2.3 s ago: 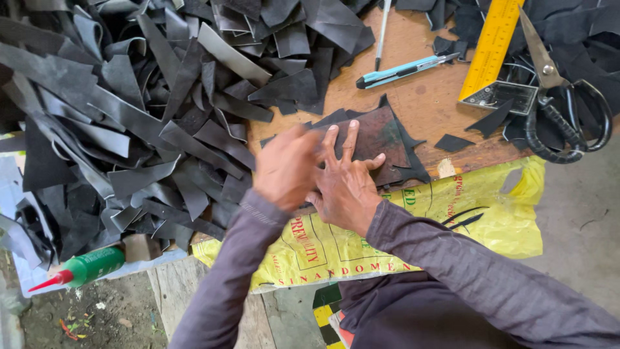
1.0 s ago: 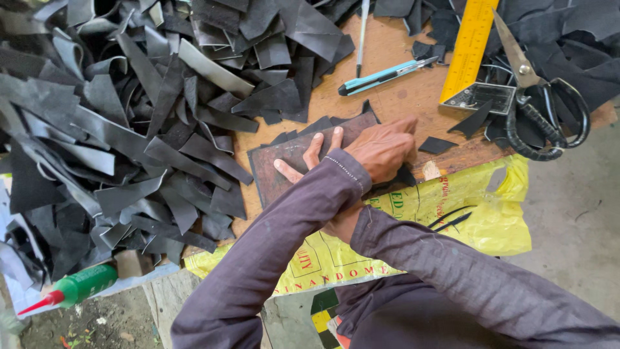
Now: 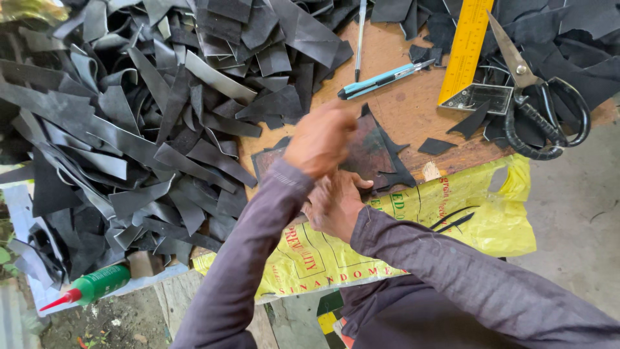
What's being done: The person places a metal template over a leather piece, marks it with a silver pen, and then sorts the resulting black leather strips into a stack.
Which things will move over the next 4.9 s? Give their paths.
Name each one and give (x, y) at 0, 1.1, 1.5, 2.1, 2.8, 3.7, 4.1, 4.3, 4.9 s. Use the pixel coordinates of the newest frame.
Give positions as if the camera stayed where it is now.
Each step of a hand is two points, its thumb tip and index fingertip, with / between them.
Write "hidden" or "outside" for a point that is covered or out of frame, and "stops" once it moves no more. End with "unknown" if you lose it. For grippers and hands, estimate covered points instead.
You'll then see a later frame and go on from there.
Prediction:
rusty rectangular metal template: (334, 163) (318, 169) (319, 169) (318, 172) (320, 170) (323, 172) (324, 172) (323, 172) (325, 168)
left hand: (340, 139)/(348, 130) (323, 199)/(358, 173) (322, 196)/(358, 172) (322, 194)/(328, 150) (306, 163)/(332, 118) (261, 195)/(253, 166) (274, 200)/(254, 163) (288, 207)/(261, 166) (299, 174)/(284, 152)
right hand: (307, 209)/(301, 179) (404, 174)/(382, 149) (403, 176)/(369, 162) (338, 192)/(332, 153) (318, 199)/(315, 154) (319, 204)/(300, 158) (318, 205)/(301, 159) (316, 205)/(301, 159) (313, 207)/(310, 157)

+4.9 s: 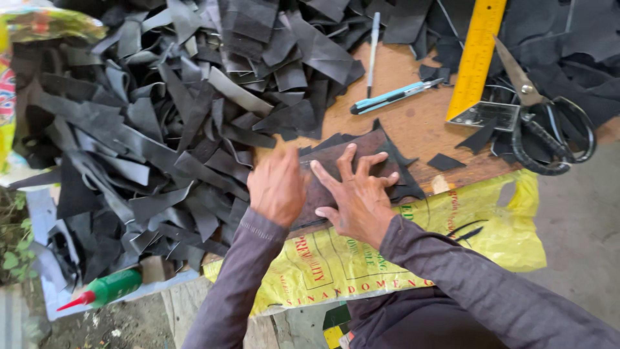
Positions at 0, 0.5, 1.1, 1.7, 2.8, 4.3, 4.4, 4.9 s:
silver marking pen: (373, 54) (377, 31) (365, 23) (391, 148) (393, 149) (400, 155) (396, 150) (393, 157)
left hand: (309, 179)/(295, 158) (386, 67)/(385, 59) (376, 58)/(373, 55) (401, 179)/(396, 169) (381, 176)/(389, 162) (381, 176)/(388, 167) (387, 174)/(390, 167) (401, 184)/(394, 176)
right hand: (322, 212)/(320, 163) (327, 217)/(341, 182) (323, 209)/(327, 170) (323, 204)/(316, 167) (323, 205)/(316, 171) (319, 206)/(311, 172) (319, 206)/(312, 173) (319, 205)/(313, 167)

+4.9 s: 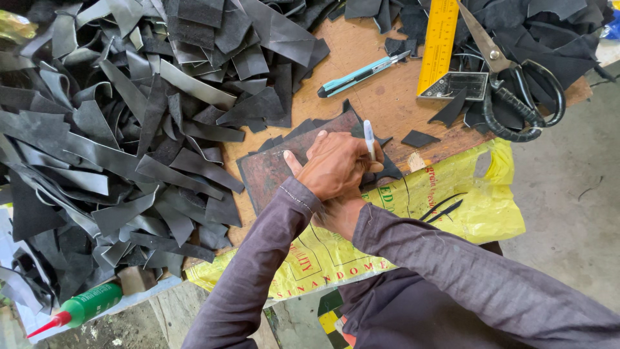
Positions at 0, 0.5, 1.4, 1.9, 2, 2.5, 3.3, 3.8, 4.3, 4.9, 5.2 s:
silver marking pen: (370, 142) (379, 135) (370, 105) (355, 73) (357, 73) (376, 109) (344, 78) (345, 101) (329, 104) (316, 101) (311, 99)
left hand: (382, 169)/(374, 161) (367, 160)/(373, 150) (365, 141)/(371, 127) (352, 104)/(356, 97) (348, 111)/(357, 95) (384, 145)/(386, 137) (338, 113)/(354, 95) (348, 116)/(352, 102) (339, 114)/(340, 106) (332, 113)/(330, 107) (332, 111)/(328, 105)
right hand: (302, 197)/(291, 159) (298, 199)/(291, 162) (301, 196)/(293, 162) (309, 200)/(316, 169) (311, 200)/(316, 169) (300, 195)/(294, 153) (308, 197)/(312, 166) (309, 198)/(309, 166) (310, 201)/(308, 165) (306, 204)/(304, 176) (306, 205)/(304, 176)

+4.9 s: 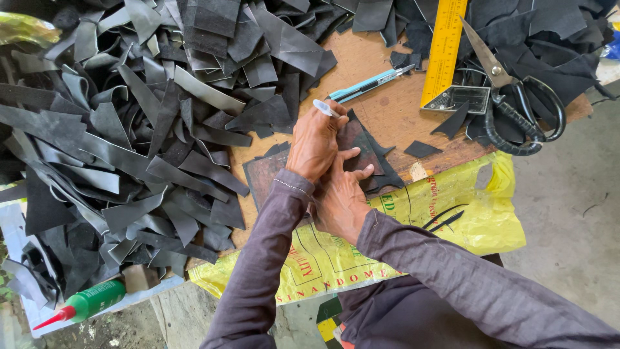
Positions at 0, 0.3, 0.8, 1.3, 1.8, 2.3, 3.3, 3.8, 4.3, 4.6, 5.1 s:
silver marking pen: (327, 109) (323, 106) (324, 115) (309, 120) (304, 119) (330, 108) (306, 126) (272, 134) (204, 175) (209, 171) (219, 166)
left hand: (342, 120)/(341, 114) (343, 118)/(339, 113) (337, 125)/(338, 116) (330, 139)/(324, 125) (329, 140)/(318, 127) (335, 128)/(337, 119) (328, 142)/(320, 131) (297, 138)/(294, 131) (228, 165)/(231, 166) (233, 162)/(236, 165) (238, 161)/(238, 164)
right hand: (313, 208)/(312, 180) (313, 208)/(311, 180) (313, 209)/(313, 174) (306, 209)/(313, 167) (307, 208)/(310, 158) (311, 209)/(314, 173) (306, 209)/(314, 161) (307, 211)/(303, 166) (307, 209)/(291, 165) (307, 211)/(288, 169) (301, 216)/(280, 171)

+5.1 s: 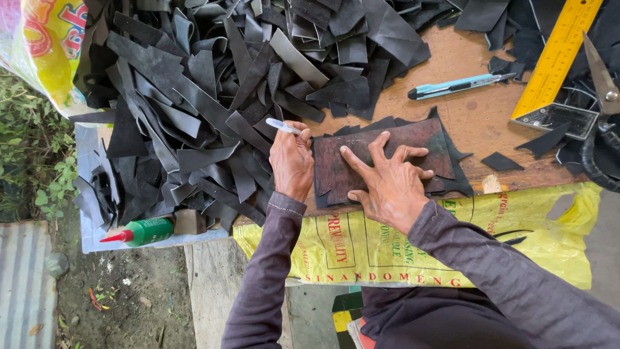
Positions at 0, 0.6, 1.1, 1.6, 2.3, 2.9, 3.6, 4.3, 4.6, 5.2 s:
silver marking pen: (287, 128) (301, 127) (300, 125) (305, 128) (298, 127) (316, 124) (319, 125) (335, 124) (335, 125) (371, 120)
left hand: (306, 128)/(304, 131) (317, 129)/(314, 128) (319, 127)/(317, 126) (325, 129)/(321, 128) (321, 123)/(318, 123) (334, 126)/(329, 125) (340, 125)/(338, 125) (353, 127)/(351, 125) (355, 125)/(353, 123) (388, 126)/(385, 120)
right hand: (353, 197)/(344, 147) (353, 196)/(344, 146) (353, 195)/(343, 145) (353, 196)/(344, 145) (352, 195)/(349, 144) (352, 195)/(349, 143) (351, 195)/(357, 140) (352, 195)/(358, 140) (353, 195)/(363, 139) (368, 196)/(380, 172)

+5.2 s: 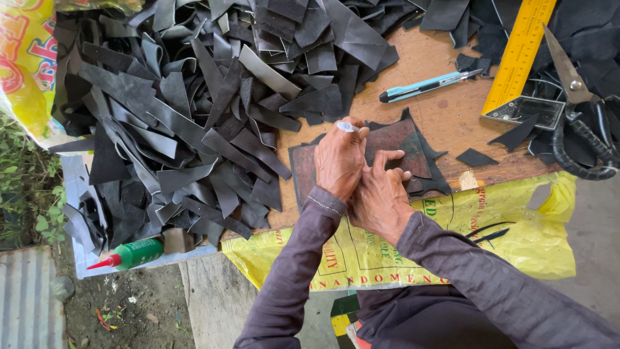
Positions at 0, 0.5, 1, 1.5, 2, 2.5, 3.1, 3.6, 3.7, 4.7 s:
silver marking pen: (348, 127) (352, 128) (321, 133) (252, 161) (253, 158) (261, 155) (280, 162) (283, 207) (284, 204) (271, 141)
left hand: (365, 132)/(361, 126) (370, 129)/(365, 125) (334, 133)/(334, 133) (274, 151)/(277, 152) (276, 149)/(279, 150) (281, 148)/(283, 148) (290, 160)/(288, 155) (295, 206)/(295, 199) (293, 208)/(295, 199) (284, 149)/(283, 141)
right hand: (352, 202)/(364, 176) (353, 202)/(364, 180) (341, 203)/(337, 153) (339, 200)/(336, 153) (339, 202)/(318, 160) (316, 196)/(306, 156) stops

